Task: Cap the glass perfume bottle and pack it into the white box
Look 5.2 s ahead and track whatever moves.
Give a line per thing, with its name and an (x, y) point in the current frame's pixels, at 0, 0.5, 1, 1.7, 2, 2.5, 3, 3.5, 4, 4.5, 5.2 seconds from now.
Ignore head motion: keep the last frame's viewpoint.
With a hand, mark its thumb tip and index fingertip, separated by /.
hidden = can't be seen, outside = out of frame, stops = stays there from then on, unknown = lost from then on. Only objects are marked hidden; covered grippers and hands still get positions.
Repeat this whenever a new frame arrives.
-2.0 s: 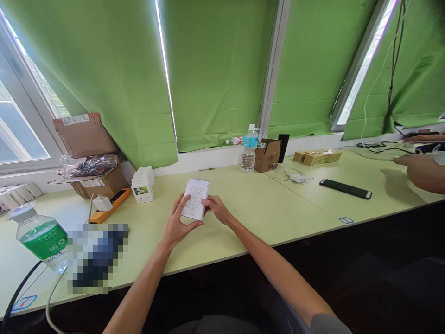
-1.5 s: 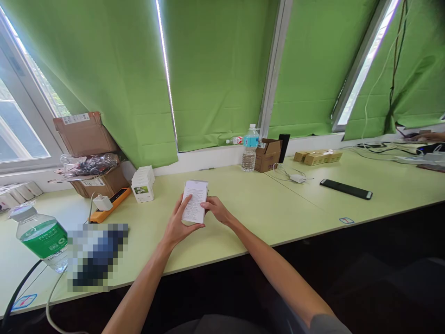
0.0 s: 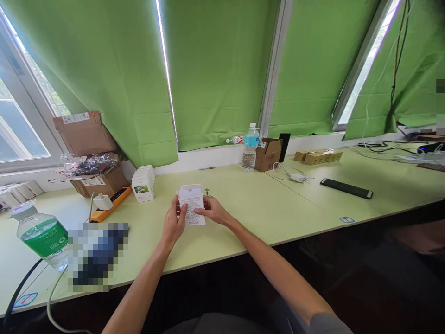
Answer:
left hand: (187, 206)/(183, 195) (189, 207)/(187, 200) (188, 208)/(184, 201) (181, 203)/(186, 208) (182, 203)/(185, 210) (184, 205)/(186, 207) (181, 203)/(186, 211) (179, 201)/(184, 211) (181, 197)/(183, 209) (183, 200)/(186, 204) (183, 200)/(185, 199)
right hand: (196, 212)/(192, 203) (195, 211)/(193, 200) (195, 211)/(195, 201) (194, 212)/(193, 204) (194, 211)/(192, 204) (195, 209)/(192, 204) (196, 205)/(193, 206) (198, 207)/(198, 191) (200, 206)/(197, 201) (198, 206)/(195, 198) (200, 206)/(198, 208)

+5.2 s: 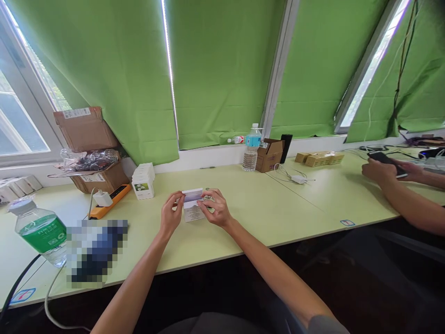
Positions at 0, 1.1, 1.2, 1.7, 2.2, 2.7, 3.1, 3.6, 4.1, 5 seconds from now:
left hand: (184, 198)/(186, 198) (191, 205)/(188, 193) (191, 205)/(188, 193) (190, 205)/(189, 196) (190, 204)/(188, 193) (190, 204)/(188, 194) (194, 210)/(188, 193) (192, 208)/(184, 191) (188, 203)/(178, 189) (187, 202)/(179, 191)
right hand: (201, 206)/(198, 207) (201, 202)/(197, 197) (200, 202)/(197, 196) (199, 203)/(197, 199) (199, 202)/(197, 197) (200, 202)/(196, 197) (201, 200)/(197, 193) (203, 198)/(198, 191) (214, 189)/(215, 180) (206, 202)/(208, 200)

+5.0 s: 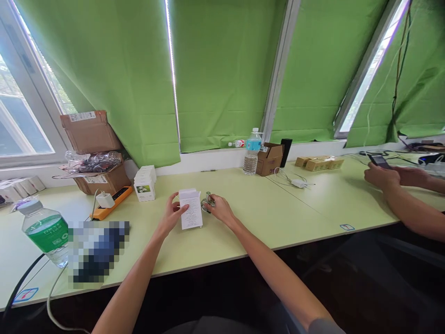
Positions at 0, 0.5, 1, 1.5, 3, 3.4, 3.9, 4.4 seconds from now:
white perfume box: (191, 210) (191, 213) (195, 221) (196, 227) (195, 224) stops
glass perfume bottle with silver cap: (207, 203) (209, 200) (210, 193) (206, 197) stops
left hand: (188, 205)/(180, 194) (188, 205)/(183, 195) (194, 212)/(193, 203) (198, 218)/(199, 211) (195, 213)/(195, 208) (194, 212)/(193, 203) stops
right hand: (207, 205)/(208, 203) (208, 201)/(211, 202) (210, 195)/(212, 194) (206, 197)/(206, 196) (204, 200)/(204, 194) (203, 202)/(204, 193) (203, 203)/(205, 194) (204, 202)/(206, 190)

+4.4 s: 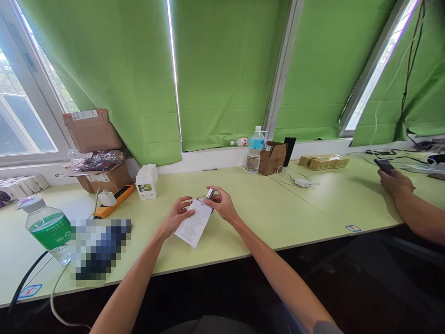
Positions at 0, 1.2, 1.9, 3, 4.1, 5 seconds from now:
white perfume box: (194, 223) (186, 233) (182, 230) stops
glass perfume bottle with silver cap: (206, 199) (198, 219) (198, 229) stops
left hand: (195, 210)/(194, 199) (190, 240)/(184, 230) (189, 237)/(182, 229) (188, 233)/(182, 226) stops
right hand: (206, 201)/(208, 189) (198, 226)/(199, 209) (202, 238)/(197, 226) (205, 236)/(199, 228) (205, 238)/(197, 228) (212, 237)/(201, 228)

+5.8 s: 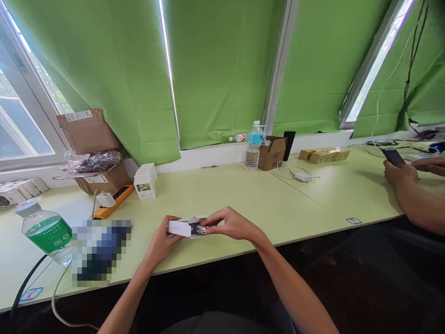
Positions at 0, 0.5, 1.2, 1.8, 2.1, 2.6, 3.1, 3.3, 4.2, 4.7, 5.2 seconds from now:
white perfume box: (184, 228) (184, 228) (185, 228) (186, 229) (186, 229) (185, 224) (191, 224) stops
glass perfume bottle with silver cap: (197, 228) (196, 228) (196, 228) (194, 227) (193, 227) (193, 222) (193, 223) (193, 222) (192, 219) hidden hidden
left hand: (184, 233)/(179, 222) (184, 233)/(180, 222) (184, 234)/(180, 222) (184, 233)/(179, 221) (184, 233)/(180, 222) (186, 231)/(182, 223) (191, 234)/(189, 228) (195, 235)/(196, 228) (189, 227)/(190, 220) stops
right hand: (206, 234)/(201, 228) (206, 233)/(204, 233) (202, 232)/(206, 236) (195, 231)/(199, 235) (196, 231)/(200, 236) (200, 226)/(200, 228) (205, 225)/(202, 227) (205, 222)/(206, 228) (201, 231)/(199, 222) (199, 227)/(199, 222) (199, 222)/(200, 226)

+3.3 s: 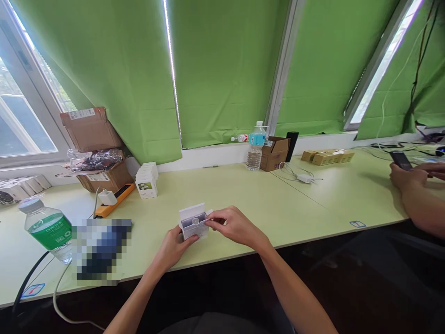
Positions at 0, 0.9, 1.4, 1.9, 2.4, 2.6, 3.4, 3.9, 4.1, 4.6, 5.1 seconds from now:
left hand: (197, 235)/(197, 228) (190, 227)/(191, 220) (189, 225)/(191, 219) (188, 225)/(191, 222) (188, 224)/(191, 224) (187, 223)/(191, 221) (188, 224)/(193, 219) (186, 224)/(192, 220) stops
right hand: (207, 223)/(207, 228) (203, 231)/(201, 222) (201, 227)/(200, 222) (201, 223)/(202, 226) (201, 219)/(202, 226) (201, 220)/(202, 227) (201, 221)/(202, 233) (200, 220)/(200, 232) (200, 221)/(200, 231) stops

